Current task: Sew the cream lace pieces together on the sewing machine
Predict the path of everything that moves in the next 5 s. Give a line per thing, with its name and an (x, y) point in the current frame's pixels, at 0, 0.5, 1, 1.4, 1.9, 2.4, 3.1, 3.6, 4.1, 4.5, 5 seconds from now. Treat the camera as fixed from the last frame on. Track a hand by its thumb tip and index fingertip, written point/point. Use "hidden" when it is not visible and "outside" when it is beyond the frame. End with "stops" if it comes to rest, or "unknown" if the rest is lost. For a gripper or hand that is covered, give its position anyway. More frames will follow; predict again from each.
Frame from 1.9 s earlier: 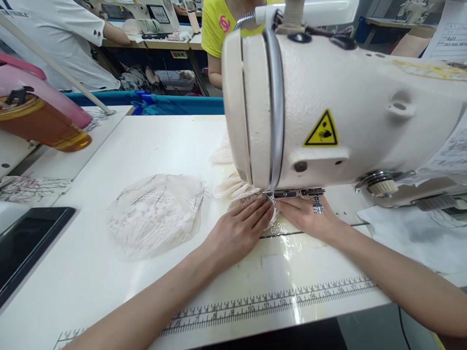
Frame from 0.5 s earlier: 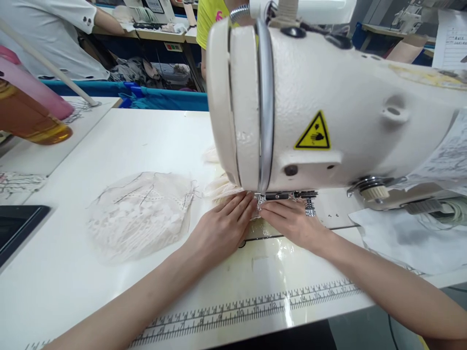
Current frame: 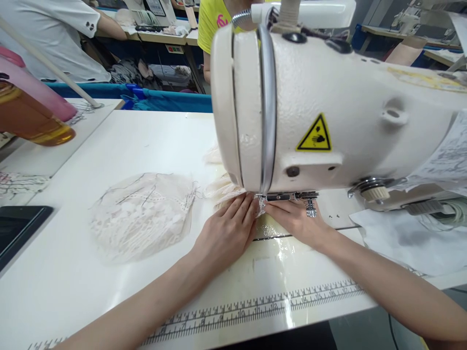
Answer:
cream lace piece: (230, 191) (230, 186) (230, 186) (228, 189) (228, 189) (226, 190) (224, 190) (219, 191) (215, 192) (211, 194) (216, 190)
right hand: (280, 206)/(267, 209) (276, 209)/(270, 207) (274, 212)/(269, 205) (271, 219)/(267, 207) (269, 219)/(266, 206) (280, 214)/(268, 200) (287, 212)/(268, 202) (280, 212)/(266, 199) (284, 217)/(264, 205) (288, 214)/(264, 203) (284, 214)/(263, 201)

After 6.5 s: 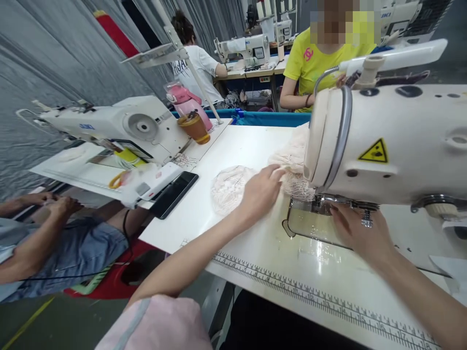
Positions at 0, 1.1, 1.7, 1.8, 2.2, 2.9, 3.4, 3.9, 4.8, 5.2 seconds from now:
cream lace piece: (296, 182) (319, 238) (317, 222) (317, 221) (316, 219) (306, 216) (305, 208) (306, 215) (306, 218) (308, 219)
left hand: (277, 182)/(282, 177) (318, 244)/(320, 237) (311, 218)/(318, 204) (311, 217)/(318, 203) (310, 217)/(318, 203) (304, 241)/(309, 215) (289, 220)/(294, 214) (292, 210)/(314, 209) (297, 215)/(317, 208) (302, 215)/(318, 209)
right hand: (336, 215)/(326, 201) (339, 216)/(322, 215) (330, 212)/(319, 211) (328, 212)/(318, 210) (326, 210)/(318, 208) (334, 214)/(320, 212) (325, 218)/(317, 216) (328, 215)/(320, 219) (327, 215)/(318, 218) (330, 215)/(322, 219)

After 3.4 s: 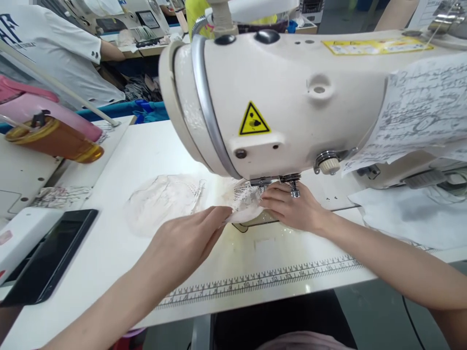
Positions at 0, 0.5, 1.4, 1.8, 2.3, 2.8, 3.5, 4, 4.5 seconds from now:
cream lace piece: (246, 202) (253, 207) (252, 211) (255, 210) stops
left hand: (227, 225)/(234, 214) (237, 207)/(258, 198) (244, 210)/(261, 195) (248, 209)/(262, 196) (250, 209)/(262, 196) (249, 211)/(263, 197) (255, 211)/(259, 194) (257, 187)/(256, 185) (257, 186)/(260, 185)
right hand: (270, 202)/(263, 203) (272, 198)/(267, 204) (270, 199)/(264, 205) (272, 198)/(268, 204) (273, 198)/(268, 204) (274, 198)/(270, 204) (271, 207)/(270, 209) stops

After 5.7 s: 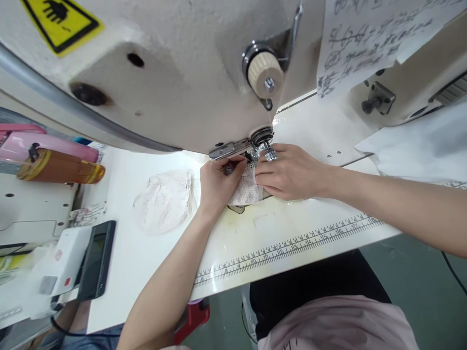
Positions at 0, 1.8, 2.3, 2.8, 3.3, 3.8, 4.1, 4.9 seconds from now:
left hand: (242, 163)/(247, 162) (235, 166)/(241, 167) stops

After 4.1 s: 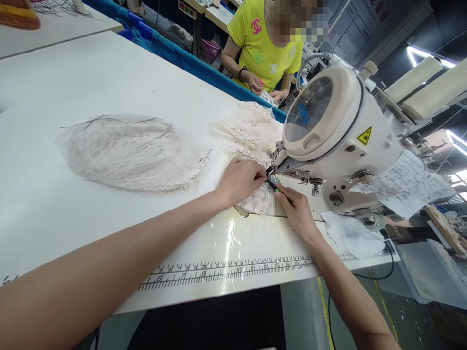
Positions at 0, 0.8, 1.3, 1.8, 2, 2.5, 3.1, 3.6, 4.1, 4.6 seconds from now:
green-handled thread snips: (277, 191) (278, 191) (278, 190) (277, 191) (279, 194) (298, 184) (304, 186) (305, 186) (304, 185) (296, 188)
right hand: (278, 192)/(273, 183) (278, 193)/(273, 183) (278, 193)/(273, 183) (278, 193)/(273, 183) (280, 196)/(275, 185) (294, 180)/(294, 186) (271, 180)/(269, 182) (274, 177)/(271, 182) (279, 179)/(277, 182) (306, 190)/(299, 193)

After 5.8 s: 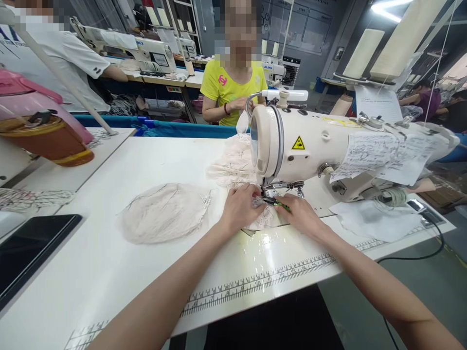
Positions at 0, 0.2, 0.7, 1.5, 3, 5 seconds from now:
cream lace piece: (263, 214) (265, 214) (265, 215) (262, 214) (263, 214) (250, 207)
green-handled thread snips: (279, 203) (279, 204) (279, 203) (287, 202) (275, 202) (309, 189)
left hand: (263, 204)/(260, 197) (263, 204)/(260, 198) (261, 203)/(260, 197) (261, 195)/(260, 195) (261, 194)/(259, 196) unknown
right hand: (278, 206)/(273, 199) (279, 206)/(273, 200) (277, 206)/(272, 198) (286, 203)/(280, 200) (278, 205)/(273, 200) (287, 196)/(277, 195)

